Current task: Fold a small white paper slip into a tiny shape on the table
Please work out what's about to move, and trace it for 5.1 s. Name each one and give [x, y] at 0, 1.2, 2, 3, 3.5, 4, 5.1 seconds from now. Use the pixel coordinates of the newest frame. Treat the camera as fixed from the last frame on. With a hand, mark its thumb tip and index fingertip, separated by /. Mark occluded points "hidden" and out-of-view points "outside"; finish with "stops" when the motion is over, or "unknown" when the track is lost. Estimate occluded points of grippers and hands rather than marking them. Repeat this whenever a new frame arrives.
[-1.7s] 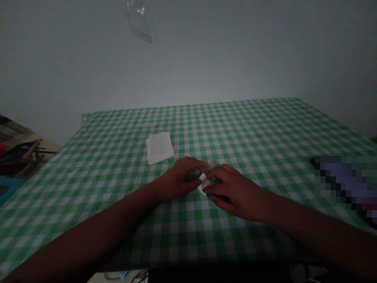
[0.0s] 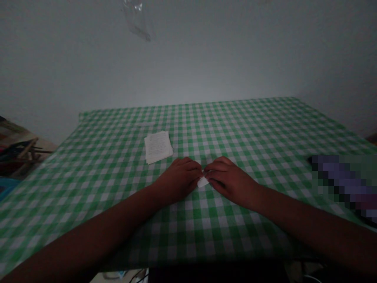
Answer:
small folded white paper slip: [203, 180] [200, 180] [200, 180] [204, 182] [208, 186] stops
left hand: [198, 179]/[204, 178] [190, 179]/[202, 178] [193, 179]/[202, 180] [200, 185]/[203, 181] [203, 187]/[204, 183] [203, 185]/[203, 184] [209, 195]/[203, 184]
right hand: [209, 181]/[204, 182] [212, 190]/[202, 183] [211, 188]/[203, 184] [211, 191]/[206, 190] [215, 182]/[210, 182] [214, 183]/[206, 177] [219, 185]/[216, 187]

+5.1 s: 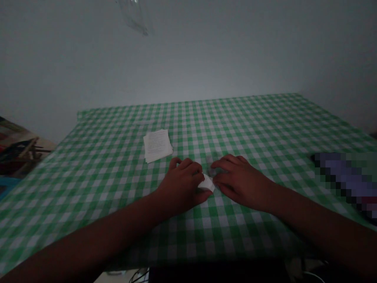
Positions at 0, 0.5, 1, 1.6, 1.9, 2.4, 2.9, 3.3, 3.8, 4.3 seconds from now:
left hand: [209, 194]/[204, 183] [208, 196]/[206, 185] [208, 192]/[207, 183] [208, 192]/[208, 184] [207, 185]/[207, 184] [207, 186]/[207, 185] [207, 186]/[208, 184] [207, 185]/[208, 185] [207, 185]/[207, 186] [203, 187]/[205, 186]
right hand: [219, 184]/[217, 186] [221, 187]/[215, 186] [217, 192]/[211, 182] [213, 185]/[212, 185] [213, 184]/[212, 184] [212, 188]/[211, 186] [215, 187]/[212, 188] [213, 188]/[210, 188] [215, 189]/[206, 188] [213, 193]/[208, 193]

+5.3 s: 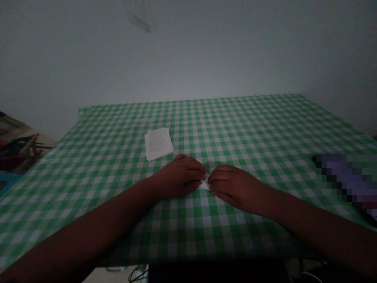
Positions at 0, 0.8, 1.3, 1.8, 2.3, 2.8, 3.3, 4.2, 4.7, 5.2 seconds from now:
left hand: [200, 184]/[204, 182] [199, 183]/[205, 182] [200, 183]/[206, 181] [200, 184]/[205, 182] [199, 183]/[204, 183] [199, 201]/[207, 183] [199, 191]/[206, 184] [201, 183]/[202, 182] [202, 179]/[199, 180] [199, 177]/[197, 179]
right hand: [211, 192]/[208, 192] [211, 194]/[208, 192] [211, 193]/[207, 192] [212, 193]/[208, 194] [211, 191]/[207, 190] [212, 193]/[207, 193] [213, 194]/[205, 190] [212, 184]/[211, 185] [210, 179]/[213, 183] [209, 179]/[209, 177]

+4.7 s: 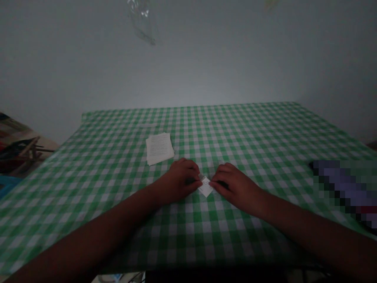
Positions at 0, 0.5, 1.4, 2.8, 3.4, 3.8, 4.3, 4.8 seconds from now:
left hand: [202, 185]/[199, 185] [200, 183]/[197, 184] [199, 183]/[197, 184] [202, 185]/[205, 178] stops
right hand: [210, 185]/[213, 189] [209, 184]/[209, 182] [209, 185]/[207, 186] [213, 183]/[207, 181] [214, 187]/[204, 183] [214, 190]/[206, 186] [215, 192]/[204, 186] [214, 189]/[203, 183]

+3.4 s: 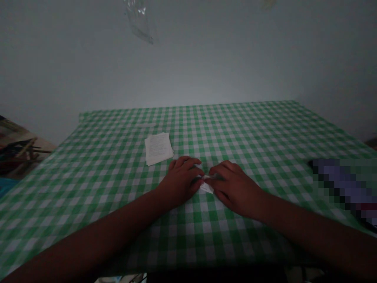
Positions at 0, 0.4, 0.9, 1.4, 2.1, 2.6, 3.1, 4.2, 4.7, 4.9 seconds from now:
right hand: [214, 187]/[204, 182] [214, 190]/[206, 185] [215, 192]/[204, 185] [214, 189]/[203, 183] [215, 190]/[204, 186] [214, 190]/[204, 188] [217, 192]/[204, 185] [218, 194]/[206, 185] [222, 188]/[211, 183] [225, 187]/[216, 181]

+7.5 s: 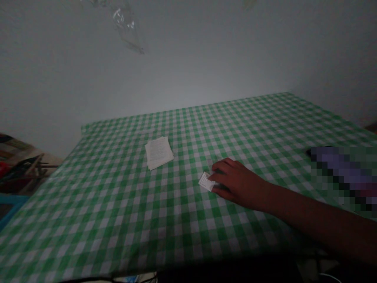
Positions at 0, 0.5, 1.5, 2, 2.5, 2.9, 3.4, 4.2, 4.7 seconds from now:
right hand: [216, 189]/[209, 180] [215, 189]/[209, 180] [217, 185]/[210, 177] [214, 187]/[211, 177] [213, 180]/[213, 181] [216, 180]/[217, 184] [218, 180]/[213, 177] [213, 180]/[214, 184] [210, 178]/[215, 179]

